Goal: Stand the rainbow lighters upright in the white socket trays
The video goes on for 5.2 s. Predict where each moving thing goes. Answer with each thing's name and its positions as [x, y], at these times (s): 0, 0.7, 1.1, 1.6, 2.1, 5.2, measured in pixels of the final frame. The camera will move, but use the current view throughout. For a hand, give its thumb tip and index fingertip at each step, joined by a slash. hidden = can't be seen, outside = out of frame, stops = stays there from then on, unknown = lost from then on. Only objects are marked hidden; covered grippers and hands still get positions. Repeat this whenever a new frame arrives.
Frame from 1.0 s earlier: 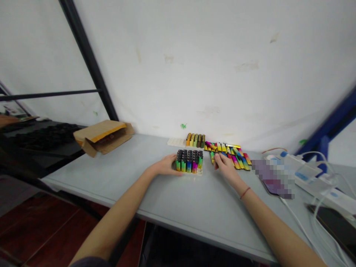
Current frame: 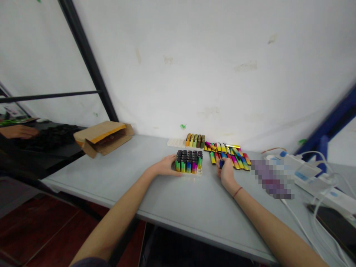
blue-topped rainbow lighter: [218, 162] [216, 159] [203, 165] [200, 165] [200, 165] hidden

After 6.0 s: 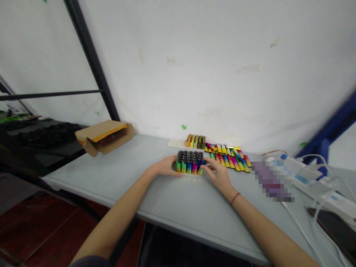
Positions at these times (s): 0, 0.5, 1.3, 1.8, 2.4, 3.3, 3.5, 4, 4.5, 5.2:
white socket tray full of rainbow lighters: [189, 165] [183, 167] [148, 164] [164, 149] [175, 140] stops
white socket tray, mostly empty: [177, 143] [177, 143] [175, 156] [196, 169] [196, 170] [197, 171] [198, 172] [208, 172] [206, 174] [204, 173]
blue-topped rainbow lighter: [201, 168] [195, 170] [160, 164] [173, 151] [182, 142] [184, 140] stops
green-topped rainbow lighter: [212, 156] [212, 156] [212, 156] [212, 156] [212, 156] [212, 160] [212, 166] [225, 159] [229, 163] [227, 164]
left hand: [182, 177]/[184, 158] [174, 180]/[177, 161] [144, 176]/[139, 165] [159, 156]/[156, 151] [173, 146]/[168, 144] [188, 180]/[193, 163] [188, 182]/[195, 165] [199, 182]/[203, 162] [197, 184]/[199, 166] [195, 184]/[198, 166]
right hand: [203, 166]/[202, 160] [214, 155]/[211, 154] [173, 170]/[172, 167] [198, 189]/[192, 181] [200, 189]/[194, 182] [210, 164]/[212, 167] [216, 168]/[214, 171] [222, 159]/[220, 157] [228, 153]/[227, 167] [227, 153]/[225, 167]

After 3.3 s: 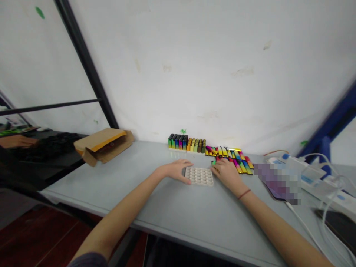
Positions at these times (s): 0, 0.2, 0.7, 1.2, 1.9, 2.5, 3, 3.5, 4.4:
white socket tray, mostly empty: [199, 176] [200, 177] [210, 177] [208, 178] [206, 177] [206, 177] [206, 177] [211, 181] [213, 182]
green-topped rainbow lighter: [214, 164] [214, 169] [227, 162] [230, 166] [229, 168] [232, 169] [232, 169] [220, 168] [201, 168]
red-topped rainbow lighter: [218, 160] [218, 160] [215, 168] [218, 166] [218, 166] [218, 166] [218, 166] hidden hidden
left hand: [190, 185]/[194, 167] [191, 188]/[197, 169] [202, 187]/[204, 166] [199, 189]/[200, 170] [198, 190]/[200, 170] [198, 189]/[200, 169] [198, 190]/[199, 167] [200, 192]/[202, 172] [203, 195]/[204, 173]
right hand: [211, 168]/[214, 171] [218, 172]/[216, 174] [224, 162]/[221, 160] [229, 155]/[229, 170] [228, 156]/[227, 170] [233, 159]/[232, 170] [235, 157]/[232, 169] unknown

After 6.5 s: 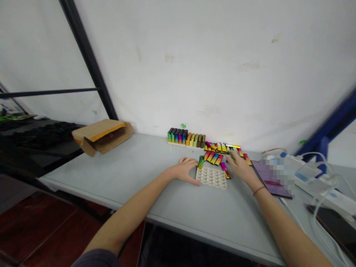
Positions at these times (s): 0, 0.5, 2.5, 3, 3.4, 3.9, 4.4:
green-topped rainbow lighter: [232, 156] [238, 161] [224, 164] [206, 162] [205, 163] [206, 163] [201, 164]
right hand: [228, 157]/[227, 154] [239, 150]/[237, 163] [224, 156]/[223, 165] [207, 160]/[205, 157] [208, 162]/[205, 158] [209, 163]/[207, 155] [204, 167]/[201, 161]

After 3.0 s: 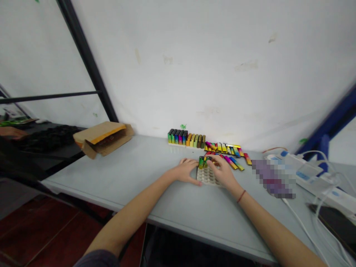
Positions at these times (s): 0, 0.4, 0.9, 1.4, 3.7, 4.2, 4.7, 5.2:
green-topped rainbow lighter: [206, 162] [206, 163] [207, 163] [202, 165] [197, 162] [197, 162] [197, 162] hidden
blue-topped rainbow lighter: [238, 164] [238, 164] [238, 164] [238, 164] hidden hidden hidden [204, 165]
left hand: [201, 188]/[202, 167] [201, 188]/[202, 168] [201, 188]/[202, 168] [201, 188]/[203, 167] [199, 181]/[198, 163] [197, 180]/[196, 163] [198, 180]/[197, 162] [200, 184]/[202, 163]

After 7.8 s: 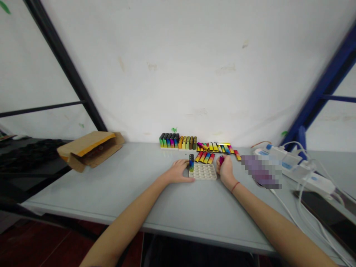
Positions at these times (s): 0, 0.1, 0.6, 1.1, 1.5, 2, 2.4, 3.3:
purple-topped rainbow lighter: hidden hidden hidden [220, 162] [199, 164] [193, 171] stops

